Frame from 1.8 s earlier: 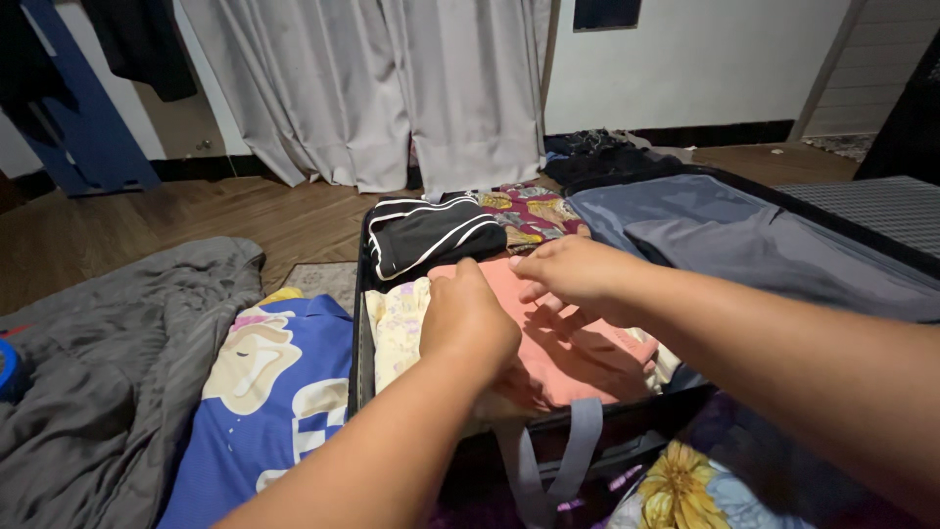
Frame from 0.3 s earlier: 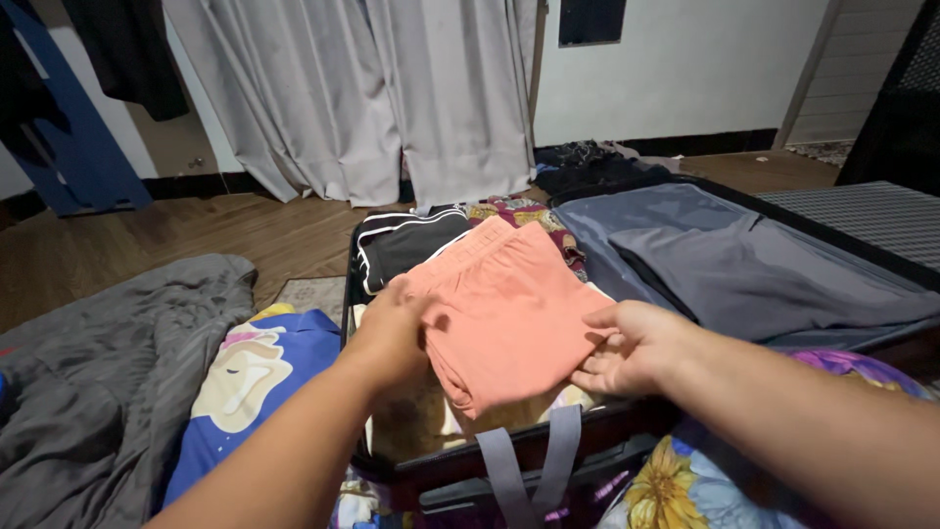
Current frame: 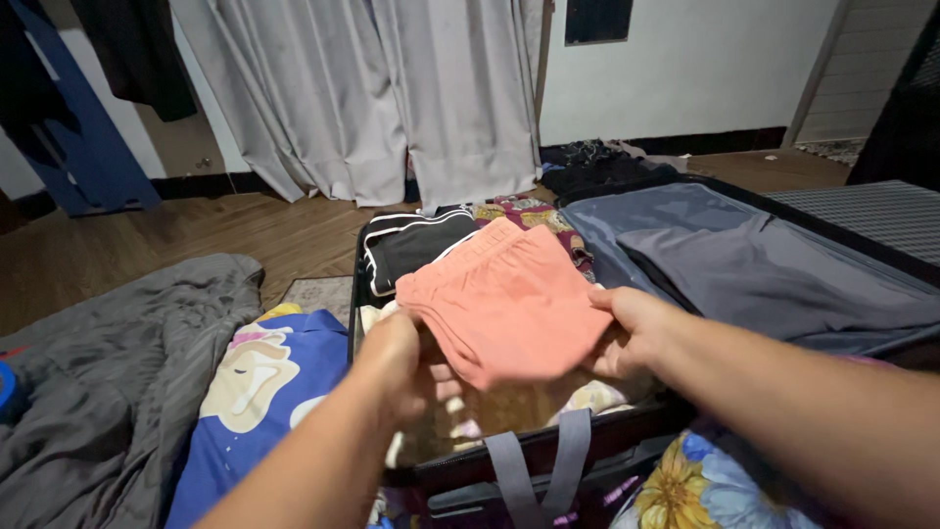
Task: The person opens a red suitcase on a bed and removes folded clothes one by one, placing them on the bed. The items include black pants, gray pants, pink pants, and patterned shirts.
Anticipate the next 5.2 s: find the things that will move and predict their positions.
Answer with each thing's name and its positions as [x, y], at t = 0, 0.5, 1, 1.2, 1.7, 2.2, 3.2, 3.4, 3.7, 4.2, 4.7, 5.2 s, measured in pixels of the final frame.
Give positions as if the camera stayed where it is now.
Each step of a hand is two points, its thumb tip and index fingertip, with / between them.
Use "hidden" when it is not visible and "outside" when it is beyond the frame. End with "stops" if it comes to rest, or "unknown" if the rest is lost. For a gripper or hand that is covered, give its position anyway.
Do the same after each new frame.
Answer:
salmon pink shorts: [504, 304] [602, 245] [859, 219] [737, 278] stops
yellow and lilac striped shirt: [492, 404] [492, 404] [492, 404] [492, 404] [492, 404] [492, 404] [495, 351] [485, 331] [520, 292] [581, 216] [791, 75] [765, 260]
left hand: [431, 313]/[452, 313] [529, 260]/[496, 177] [713, 265]/[680, 178] [705, 271]/[694, 194] [556, 280]/[536, 178] [443, 320]/[432, 222] [458, 440]/[488, 365] [465, 418]/[484, 354] [429, 291]/[450, 266] [464, 173]/[495, 146] [695, 97]/[712, 82] [685, 323]/[732, 279]
right hand: [590, 295]/[575, 302] [649, 240]/[623, 202] [878, 223]/[889, 193] [866, 236]/[866, 206] [673, 200]/[667, 176] [551, 240]/[544, 214] [574, 422]/[536, 361] [566, 350]/[540, 334] [578, 308]/[555, 278] [655, 204]/[635, 197] [855, 92]/[835, 72] [807, 287]/[788, 270]

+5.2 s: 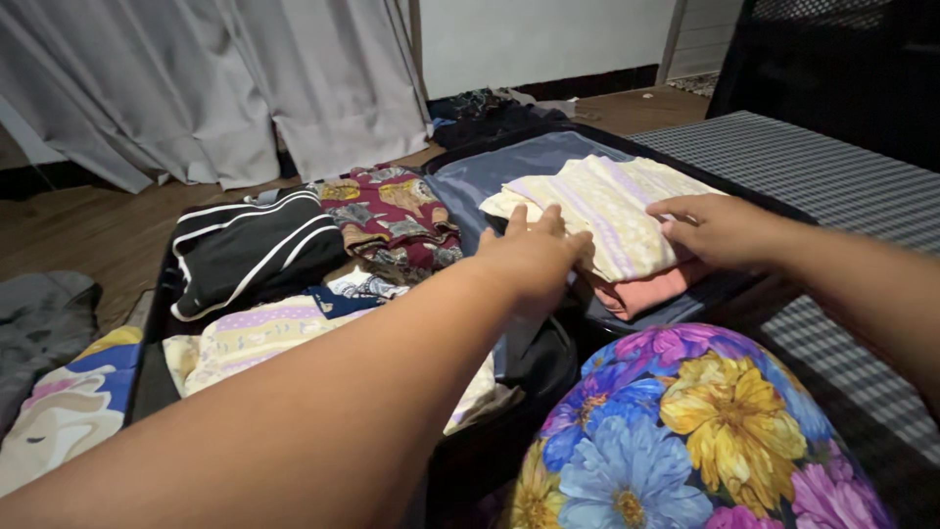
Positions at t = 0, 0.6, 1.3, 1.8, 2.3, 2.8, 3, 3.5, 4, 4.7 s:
yellow and lilac striped pants: [272, 338] [272, 338] [352, 387] [340, 352] [346, 321] [483, 138] [582, 64] [646, 221] [651, 218] [638, 209]
left hand: [549, 290]/[591, 236] [344, 320]/[369, 242] [325, 470]/[323, 360] [317, 391]/[333, 375] [258, 382]/[281, 359] [367, 222]/[354, 182] [463, 106]/[473, 98] [624, 324]/[623, 297] [555, 296]/[567, 275] [436, 344]/[456, 300]
right hand: [663, 231]/[647, 215] [468, 274]/[452, 241] [449, 330]/[460, 337] [424, 289]/[421, 309] [396, 248]/[398, 261] [522, 63]/[506, 62] outside [688, 174]/[692, 168] [582, 222]/[595, 201] [564, 227]/[571, 214]

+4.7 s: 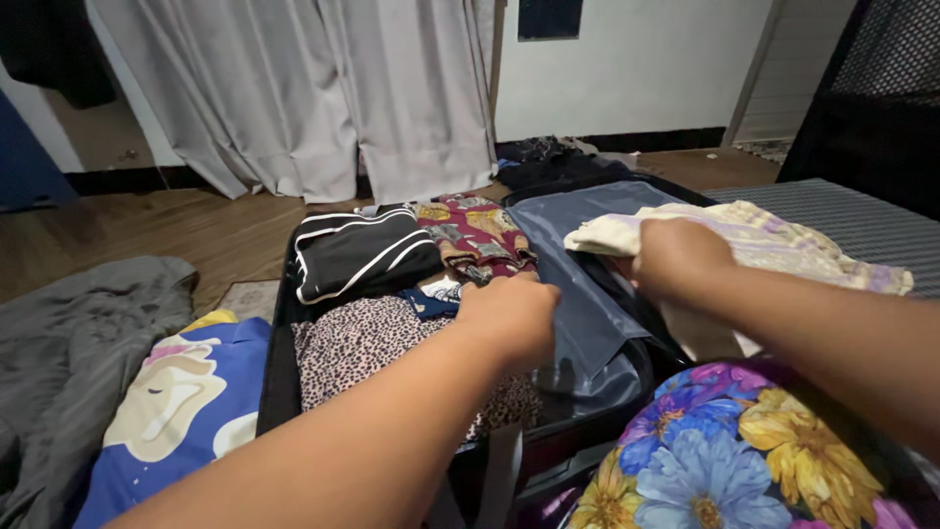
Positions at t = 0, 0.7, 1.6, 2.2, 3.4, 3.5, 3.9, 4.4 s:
yellow and lilac striped pants: [727, 250] [622, 125] [462, 339] [453, 347] [702, 233] [700, 238] [709, 238] [696, 250]
left hand: [530, 343]/[548, 310] [509, 253]/[500, 269] [365, 276]/[424, 296] [420, 338]/[420, 330] [690, 243]/[663, 193] [703, 264]/[681, 215] [709, 267]/[689, 221] [703, 306]/[648, 229]
right hand: [648, 260]/[655, 250] outside/[617, 29] [491, 189]/[480, 199] [486, 324]/[490, 332] [744, 223]/[725, 230] [743, 239]/[724, 249] [733, 222]/[752, 185] [672, 249]/[659, 218]

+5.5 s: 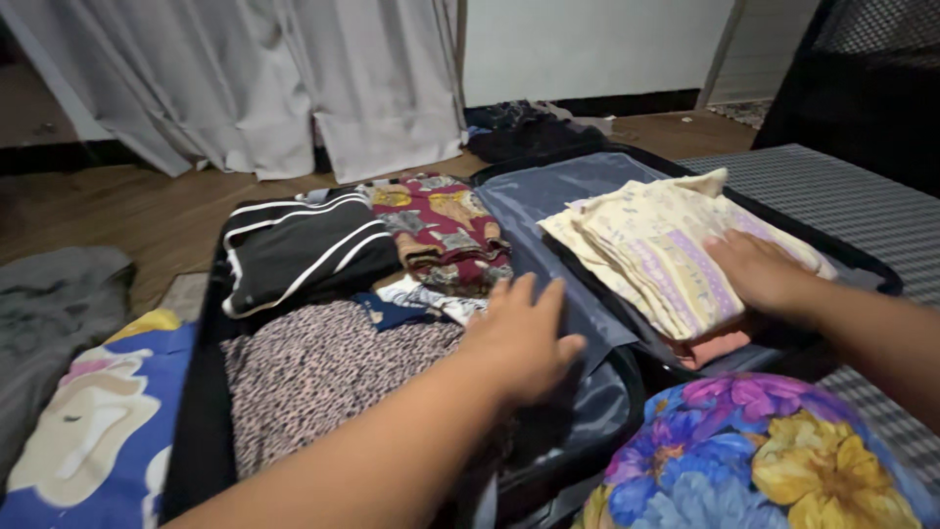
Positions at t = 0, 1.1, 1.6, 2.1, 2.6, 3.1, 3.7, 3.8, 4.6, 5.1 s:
maroon patterned garment: [438, 231] [438, 231] [438, 231] [426, 213] [462, 207] [455, 295] [463, 304] [475, 292] [482, 279] [474, 323]
left hand: [583, 350]/[555, 274] [436, 460]/[443, 383] [443, 461]/[446, 377] [458, 450]/[439, 374] [440, 357]/[413, 309] [389, 304]/[387, 295] [440, 315]/[424, 304] [430, 318]/[394, 314] [405, 223]/[424, 225] [429, 334]/[373, 289]
right hand: [708, 240]/[722, 235] [538, 408]/[507, 374] [481, 324]/[482, 284] [422, 263]/[424, 241] [504, 162]/[491, 170] [535, 247]/[524, 264] [520, 276]/[507, 258] [555, 245]/[545, 244] [536, 263]/[525, 252] [549, 286]/[537, 283]

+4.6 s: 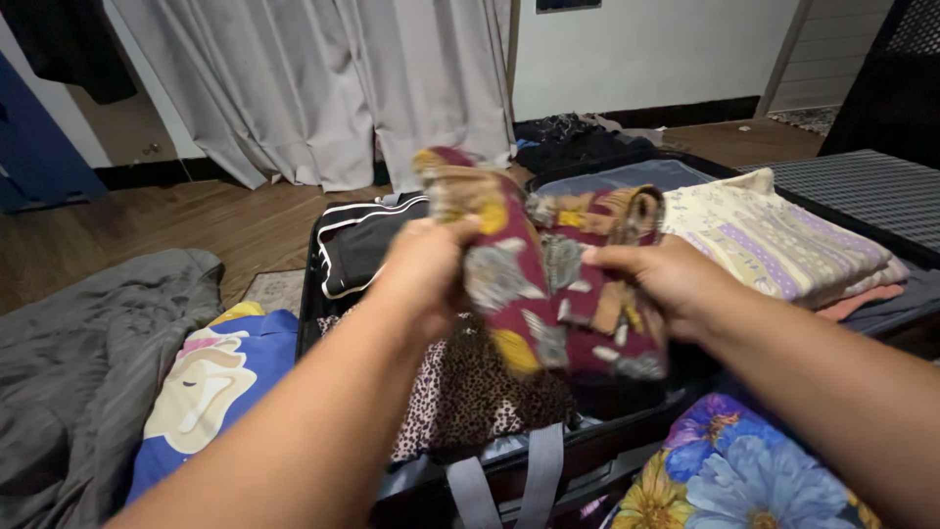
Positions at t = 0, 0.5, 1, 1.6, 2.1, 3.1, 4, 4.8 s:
maroon patterned garment: [543, 272] [534, 313] [525, 309] [547, 287] [587, 309] [504, 345] [460, 350] [502, 311]
left hand: [475, 220]/[491, 222] [493, 321]/[442, 281] [363, 280]/[361, 274] [513, 228]/[512, 203] [580, 260]/[573, 264] [450, 291]/[427, 248] [449, 342]/[429, 291] [438, 302]/[445, 274]
right hand: [593, 258]/[582, 249] [604, 281]/[592, 279] [609, 277]/[599, 279] [608, 281]/[593, 285] [607, 276]/[590, 284] [580, 271]/[589, 248] [496, 352]/[523, 292] [546, 305]/[561, 311]

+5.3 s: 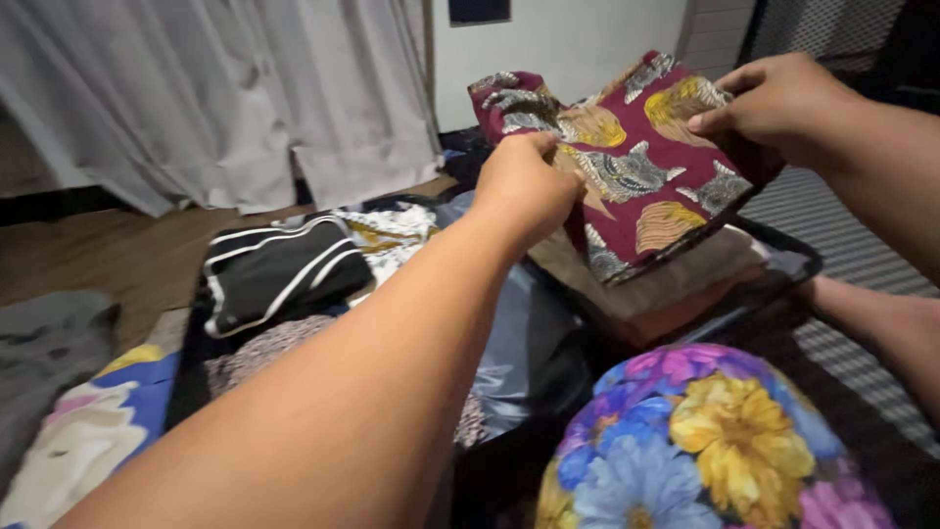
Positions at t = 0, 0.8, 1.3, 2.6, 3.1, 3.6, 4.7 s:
maroon patterned garment: [632, 162] [639, 249] [629, 252] [606, 237] stops
black garment with white trim: [284, 272] [284, 272] [284, 272] [284, 272] [284, 272] [272, 280] [360, 321]
left hand: [577, 180]/[557, 146] [628, 213]/[582, 186] [623, 243]/[564, 203] [532, 320]/[485, 271] [427, 329]/[382, 282] [320, 358]/[266, 304] [316, 337]/[270, 320]
right hand: [692, 126]/[712, 94] [620, 226]/[601, 195] [616, 218]/[607, 188] [603, 266]/[619, 226] [498, 268]/[504, 235] [345, 277]/[352, 280] [447, 308]/[445, 327]

